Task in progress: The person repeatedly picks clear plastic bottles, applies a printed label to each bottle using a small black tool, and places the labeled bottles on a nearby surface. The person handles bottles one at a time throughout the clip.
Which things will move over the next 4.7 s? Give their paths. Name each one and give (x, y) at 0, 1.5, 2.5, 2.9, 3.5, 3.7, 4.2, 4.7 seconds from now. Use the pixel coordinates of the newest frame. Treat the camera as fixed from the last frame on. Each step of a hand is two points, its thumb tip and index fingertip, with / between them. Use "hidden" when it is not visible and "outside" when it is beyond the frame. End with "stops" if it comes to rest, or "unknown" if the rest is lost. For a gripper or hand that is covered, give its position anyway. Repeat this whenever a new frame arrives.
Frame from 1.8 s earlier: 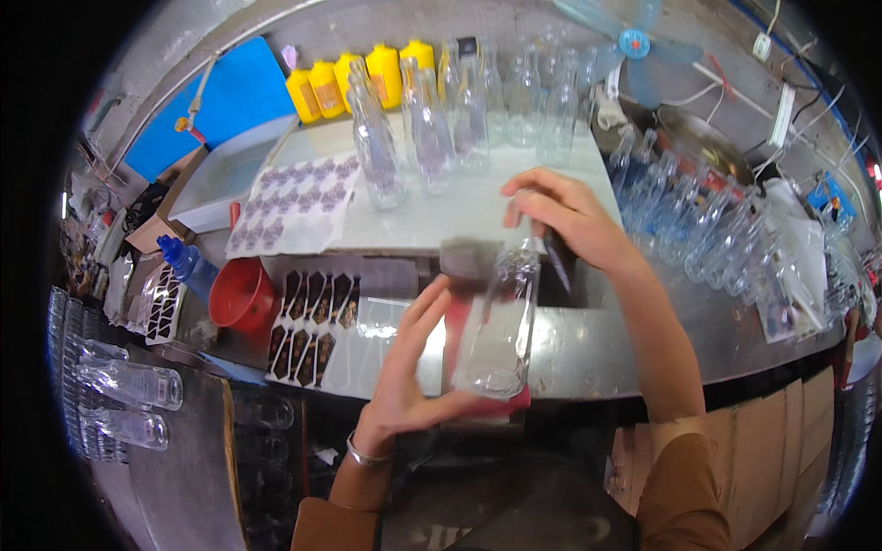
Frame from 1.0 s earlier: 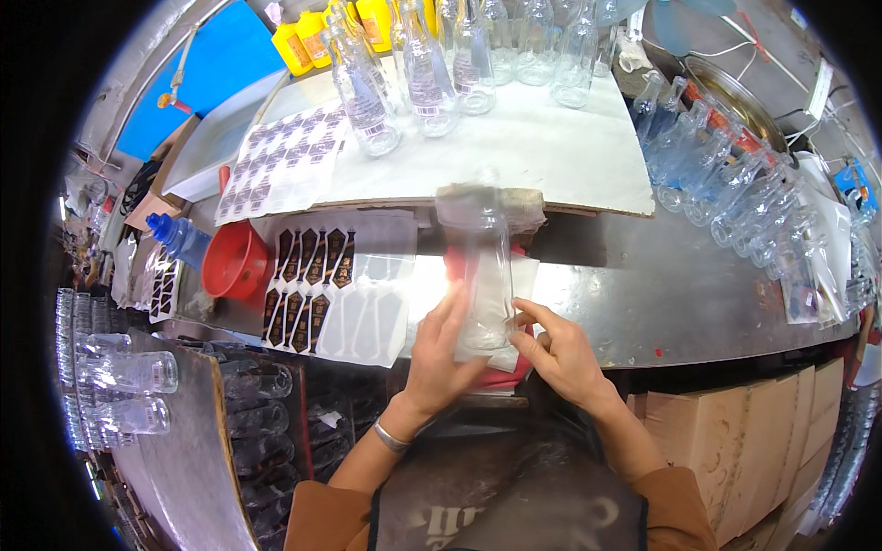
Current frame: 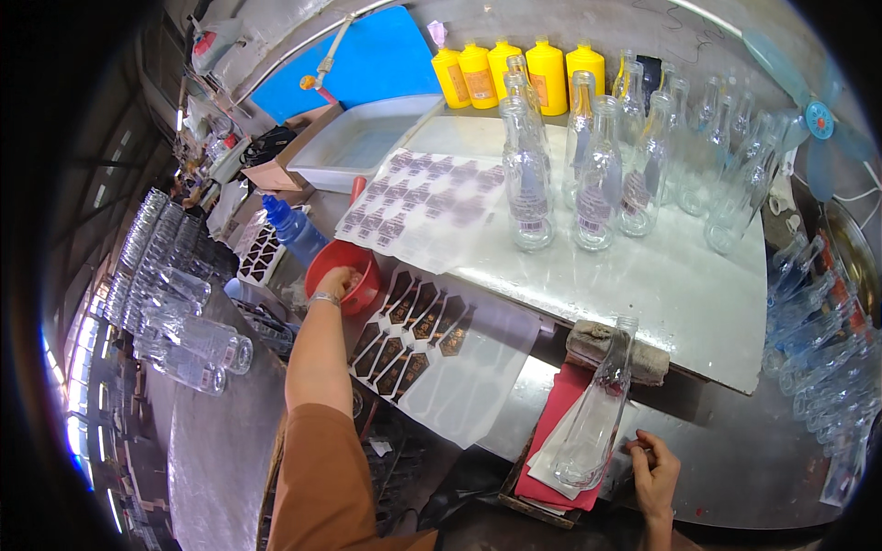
small black squeegee card: hidden hidden hidden hidden hidden (603, 498) (601, 495) (629, 463)
black and gold tie-shaped label: (455, 335) (453, 387) (608, 445) (598, 455) (604, 436) (602, 440) stops
left hand: (347, 263)/(348, 267) (475, 434)/(467, 396) (578, 453)/(592, 444) (588, 433)/(616, 400) (592, 426)/(614, 381) (582, 451)/(596, 381) (589, 430)/(606, 386) (585, 433)/(605, 389)
right hand: (635, 451)/(639, 437) (624, 482)/(632, 466) (579, 480)/(612, 438) (602, 447)/(622, 409) (593, 438)/(616, 407) (596, 456)/(623, 413) (596, 444)/(611, 412) (596, 447)/(611, 414)

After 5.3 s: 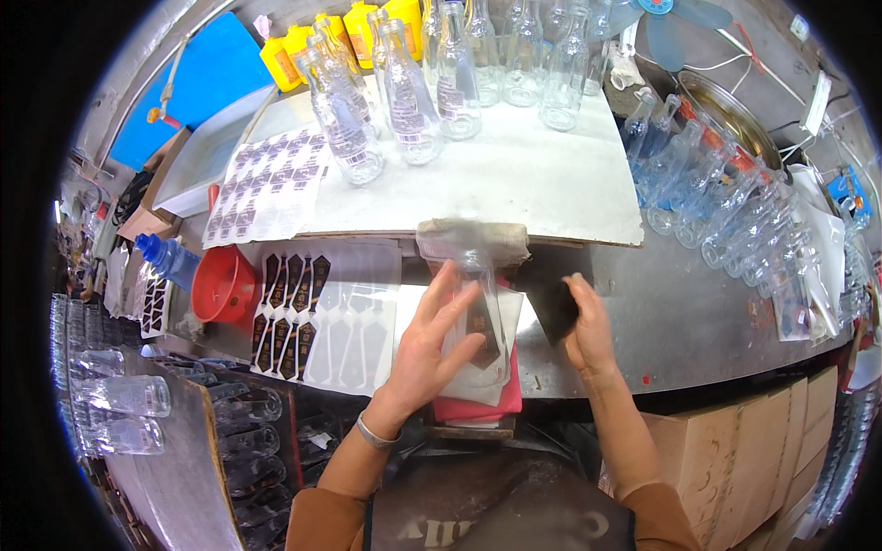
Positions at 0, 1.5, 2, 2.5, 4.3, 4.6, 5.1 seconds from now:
small black squeegee card: (554, 310) (485, 331) (516, 413) (537, 278) (529, 401) (534, 384) (519, 387)
left hand: (479, 338)/(475, 284) (480, 392)/(438, 305) (474, 394)/(433, 313) (448, 280)/(459, 279) unknown
right hand: (575, 278)/(559, 273) (495, 357)/(479, 352) (506, 410)/(495, 393) (533, 241)/(515, 258) (493, 349)/(503, 331) (516, 330)/(510, 323) (485, 281)/(473, 267)

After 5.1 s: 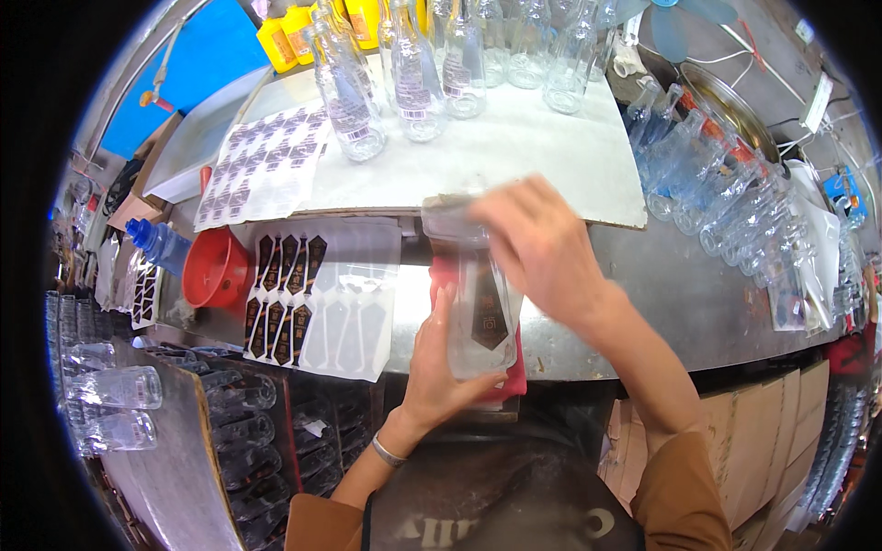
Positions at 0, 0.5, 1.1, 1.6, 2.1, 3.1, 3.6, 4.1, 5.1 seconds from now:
small black squeegee card: (525, 367) (507, 371) hidden hidden hidden (533, 368) (532, 368) (528, 307) (469, 223)
black and gold tie-shaped label: (488, 315) (482, 314) (485, 296) (489, 302) (481, 300) hidden hidden hidden hidden
clear barcode label: hidden hidden hidden (297, 180) (344, 217) (484, 302) (484, 303) (484, 305) (493, 300)
left hand: (501, 376)/(445, 287) (494, 360)/(449, 286) (473, 351)/(436, 284) (330, 212)/(309, 193) (343, 244)/(342, 217) (469, 317)/(473, 270) (474, 317)/(472, 270) (477, 322)/(473, 274) (499, 361)/(422, 289)
right hand: (494, 256)/(482, 241) (517, 363)/(510, 353) (515, 349)/(519, 324) (536, 341)/(540, 316) (498, 364)/(512, 299) (501, 309)/(500, 282) (496, 311)/(496, 281) (539, 292)/(533, 278) (481, 258)/(476, 249)

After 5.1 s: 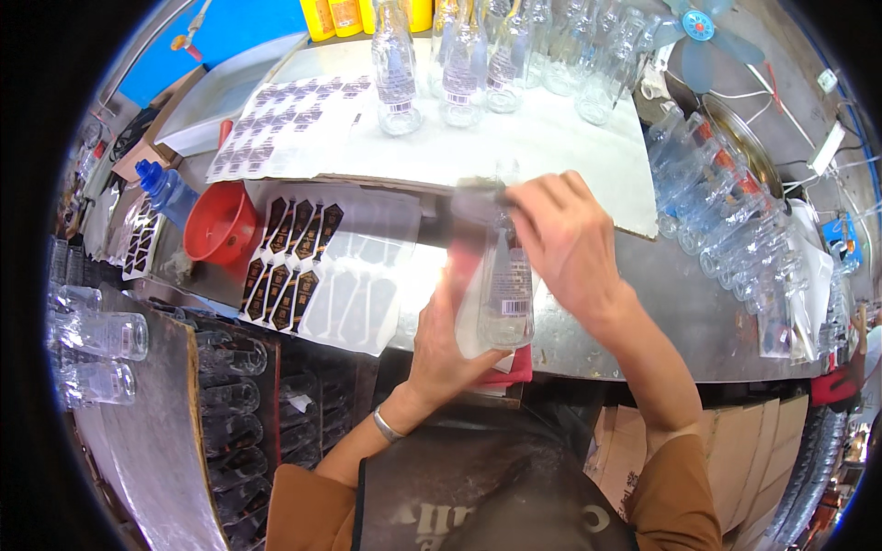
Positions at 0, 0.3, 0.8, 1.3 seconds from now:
small black squeegee card: (504, 207) (535, 222) (518, 316) (528, 203)
clear barcode label: (513, 285) (511, 287) (495, 287) (501, 287)
left hand: (507, 347)/(445, 266) (499, 352)/(435, 269) (474, 353)/(432, 269) (472, 200)/(457, 157)
right hand: (511, 242)/(509, 232) (522, 249)/(527, 244) (535, 318)/(533, 302) (528, 245)/(532, 233)

